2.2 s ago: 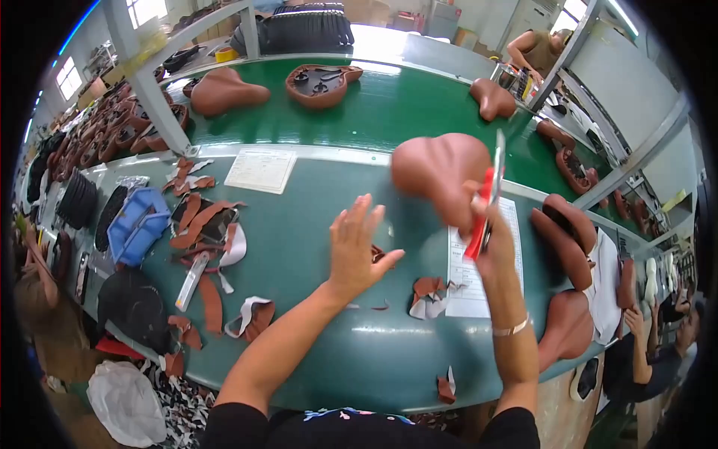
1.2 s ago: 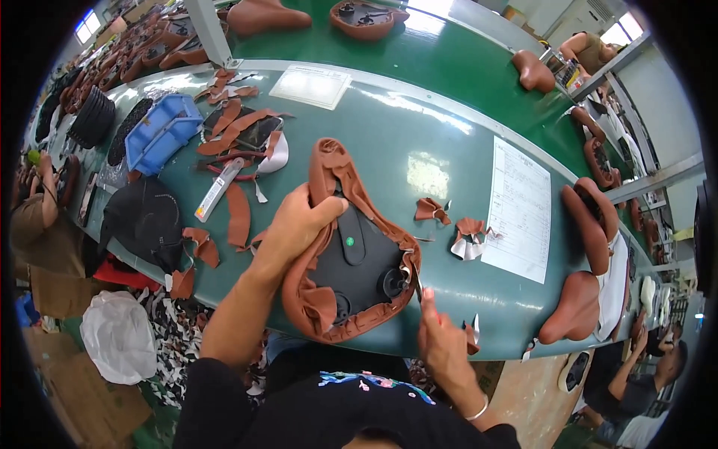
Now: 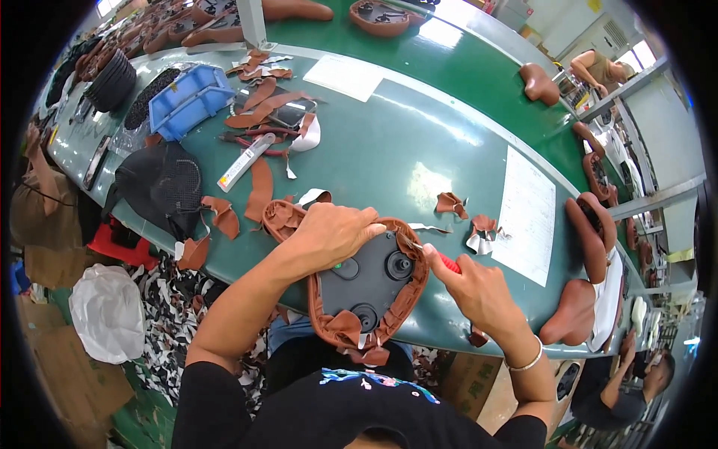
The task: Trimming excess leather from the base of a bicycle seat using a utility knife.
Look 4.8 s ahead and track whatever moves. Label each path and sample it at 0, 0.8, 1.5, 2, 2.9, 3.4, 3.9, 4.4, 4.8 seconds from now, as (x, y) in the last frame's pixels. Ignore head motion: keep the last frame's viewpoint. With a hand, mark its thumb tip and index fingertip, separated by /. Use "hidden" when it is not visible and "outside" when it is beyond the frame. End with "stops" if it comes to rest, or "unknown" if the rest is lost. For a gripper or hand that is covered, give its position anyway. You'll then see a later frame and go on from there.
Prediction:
red utility knife: (440, 258) (414, 241) (459, 265) (440, 285) (460, 296) (441, 334) (575, 251) (513, 121) (496, 69)
brown bicycle seat: (357, 275) (362, 284) (355, 269) (359, 258) (386, 294) (410, 281) (377, 287) (380, 12) (380, 12)
white-backed leather strip: hidden hidden (421, 278) (403, 240) (374, 226) (374, 226) (374, 226) (374, 226) hidden
left hand: (379, 230)/(366, 223) (374, 239)/(357, 239) (413, 284)/(424, 260) (406, 205)/(392, 213) (363, 311)/(333, 265) (415, 325)/(386, 271) (363, 291)/(366, 246) (458, 180)/(449, 184) (460, 184)/(452, 186)
right hand: (453, 279)/(429, 246) (417, 257)/(424, 218) (435, 296)/(441, 257) (450, 306)/(449, 272) (469, 315)/(467, 280) (434, 353)/(453, 325) (538, 255)/(550, 245) (504, 114)/(507, 112) (492, 59)/(494, 64)

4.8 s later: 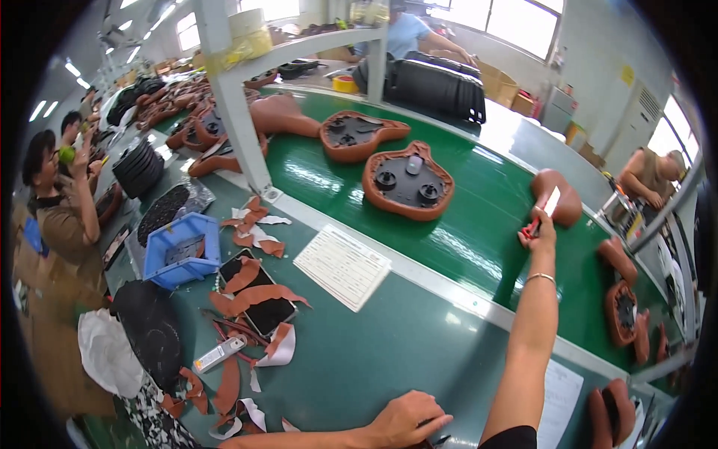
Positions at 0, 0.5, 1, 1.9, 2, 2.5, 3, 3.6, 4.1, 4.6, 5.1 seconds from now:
red utility knife: (540, 218) (525, 227) (554, 243) outside outside outside outside outside outside outside outside
brown bicycle seat: (555, 195) (555, 195) (544, 205) outside outside outside outside outside outside outside outside
twisted brown and white leather strip: hidden hidden hidden hidden hidden hidden outside (376, 428) (392, 427) outside (433, 414)
left hand: (447, 417)/(439, 413) (441, 409)/(431, 407) (443, 411)/(434, 411) (345, 418)/(356, 412) (346, 425)/(354, 415) (325, 443)/(323, 433) outside/(254, 421) outside (369, 436)/(351, 436) (191, 441)/outside outside
right hand: (537, 206)/(538, 210) (521, 220)/(524, 219) (549, 231)/(554, 232) outside outside outside outside outside outside outside outside

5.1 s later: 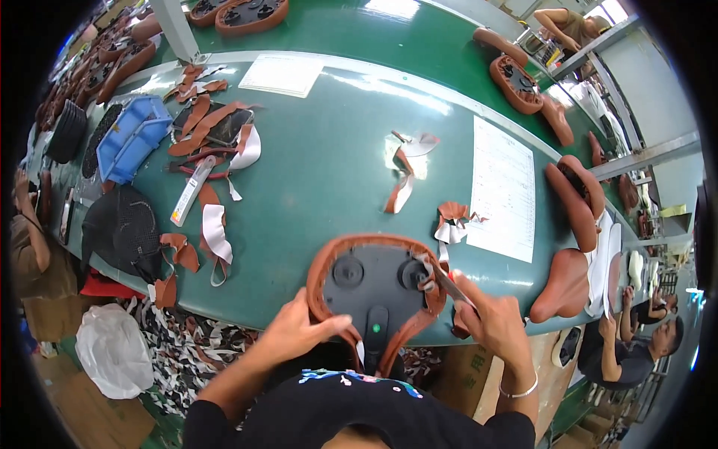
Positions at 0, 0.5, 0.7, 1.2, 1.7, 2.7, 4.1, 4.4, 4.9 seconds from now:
red utility knife: (453, 290) (421, 339) (464, 270) (504, 156) (517, 101) (424, 291) (417, 296) (422, 270) (441, 256)
brown bicycle seat: (374, 292) (413, 291) (386, 291) (332, 36) (272, 11) stops
brown bicycle seat: (516, 84) (516, 84) (516, 84) (516, 84) (509, 76) (350, 250) (348, 282) (348, 252) (355, 304)
long brown and white leather strip: hidden hidden hidden hidden hidden hidden (338, 209) (371, 197) (238, 230)
left hand: (345, 321)/(324, 291) (391, 315)/(361, 268) (367, 304)/(338, 265) (331, 102)/(343, 99) (415, 162)/(410, 146) (339, 187)/(331, 181) (396, 216)/(389, 217) (363, 193)/(367, 186) (243, 206)/(273, 240)
right hand: (462, 307)/(459, 273) (418, 350)/(427, 326) (437, 286)/(475, 252) (490, 163)/(493, 153) (506, 97)/(509, 99) (419, 316)/(427, 280) (422, 326)/(430, 291) (433, 289)/(432, 258) (453, 270)/(423, 245)

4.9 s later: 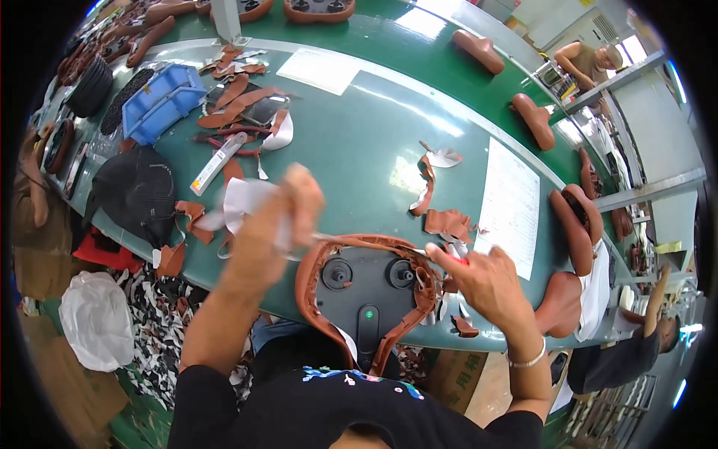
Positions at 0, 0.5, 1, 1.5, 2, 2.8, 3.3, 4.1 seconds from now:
red utility knife: (449, 258) (457, 287) (425, 347) (555, 266) (482, 95) (490, 121) (467, 272) (440, 253)
brown bicycle seat: (366, 294) (384, 291) (397, 279) (349, 247) (325, 18) stops
brown bicycle seat: (478, 52) (478, 52) (478, 52) (478, 52) (478, 52) (478, 84) (375, 235) (348, 274)
long brown and white leather strip: (252, 210) (327, 190) stops
left hand: (280, 177)/(301, 216) (367, 323)/(349, 273) (393, 327)/(371, 276) (333, 243)/(335, 221) (429, 172)/(425, 166) (404, 136)/(409, 145) (381, 188)/(368, 186) (329, 238)/(314, 227)
right hand: (458, 273)/(433, 246) (465, 308)/(462, 273) (424, 364)/(442, 336) (521, 265)/(533, 260) (473, 91)/(480, 85) (478, 135)/(479, 110) (458, 291)/(474, 256) (428, 262)/(464, 231)

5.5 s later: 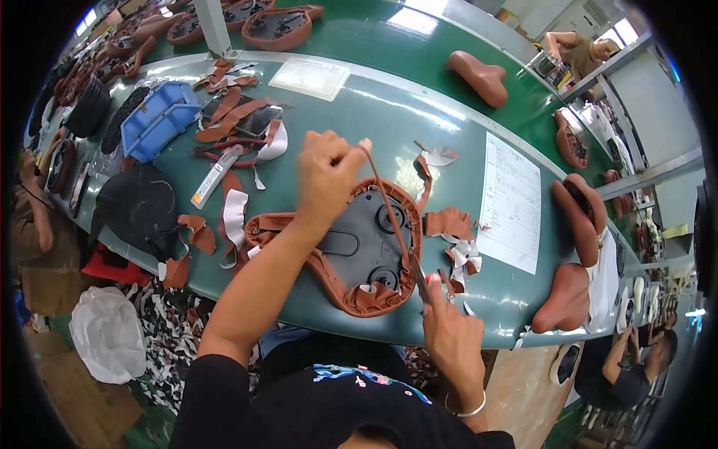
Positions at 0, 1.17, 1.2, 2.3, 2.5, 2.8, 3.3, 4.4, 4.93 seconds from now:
red utility knife: (423, 283) (438, 294) (439, 300) (550, 199) (497, 121) (463, 77) (387, 279) (416, 316) (462, 248)
brown bicycle seat: (357, 247) (363, 293) (369, 294) (372, 27) stops
brown bicycle seat: (479, 77) (479, 77) (479, 77) (479, 77) (479, 77) (465, 19) (454, 169) (341, 258) (359, 276)
ruffled brown and white leather scrap: (449, 224) (449, 224) (449, 224) (459, 352) hidden hidden hidden hidden hidden
twisted brown and white leather strip: (426, 168) (426, 168) (426, 168) (419, 351) hidden hidden hidden hidden hidden
left hand: (368, 151)/(352, 168) (394, 109)/(401, 132) (389, 81)/(401, 108) (469, 328)/(460, 330) (397, 146)/(391, 156) (408, 157)/(399, 170) (393, 135)/(400, 144) (323, 202)/(323, 198) (357, 241)/(352, 203)
right hand: (433, 298)/(436, 265) (448, 320)/(448, 286) (447, 326)/(450, 293) (541, 194)/(545, 187) (489, 115)/(494, 107) (459, 64)/(470, 66) (412, 276)/(408, 250) (419, 332)/(431, 301) (436, 255)/(463, 223)

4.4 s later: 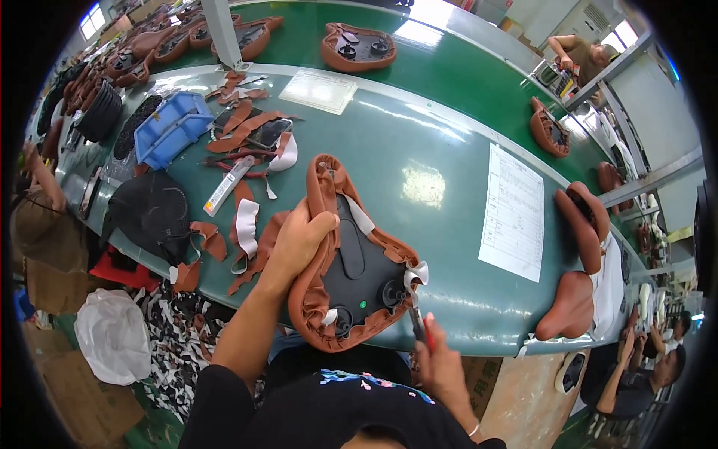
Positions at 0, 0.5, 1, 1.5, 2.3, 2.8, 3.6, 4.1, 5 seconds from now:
red utility knife: (421, 326) (464, 260) (430, 274) (430, 280) (447, 272) (445, 288) (458, 355) (478, 315) (213, 206)
brown bicycle seat: (350, 267) (361, 276) (359, 273) (361, 278) (369, 299) (368, 316) (370, 316) (384, 63) (384, 63)
clear plastic blade case: (228, 185) (228, 185) (228, 185) (228, 185) (228, 185) (228, 185) (228, 185) (228, 185) (223, 168)
long brown and white leather strip: (263, 247) (263, 247) (263, 247) (263, 247) (263, 247) (263, 247) (263, 247) (237, 228) hidden
left hand: (333, 215)/(333, 212) (365, 253)/(360, 217) (402, 217)/(397, 237) (405, 237)/(397, 231) (273, 189)/(283, 243) (408, 257)/(414, 255) (393, 228)/(375, 218) (275, 237)/(263, 217) (202, 199)/(219, 191)
right hand: (423, 341)/(435, 311) (440, 266)/(465, 236) (438, 298)/(435, 266) (434, 303)/(441, 271) (460, 292)/(437, 270) (456, 304)/(445, 273) (452, 367)/(467, 345) (486, 311)/(500, 292) (267, 183)/(267, 173)

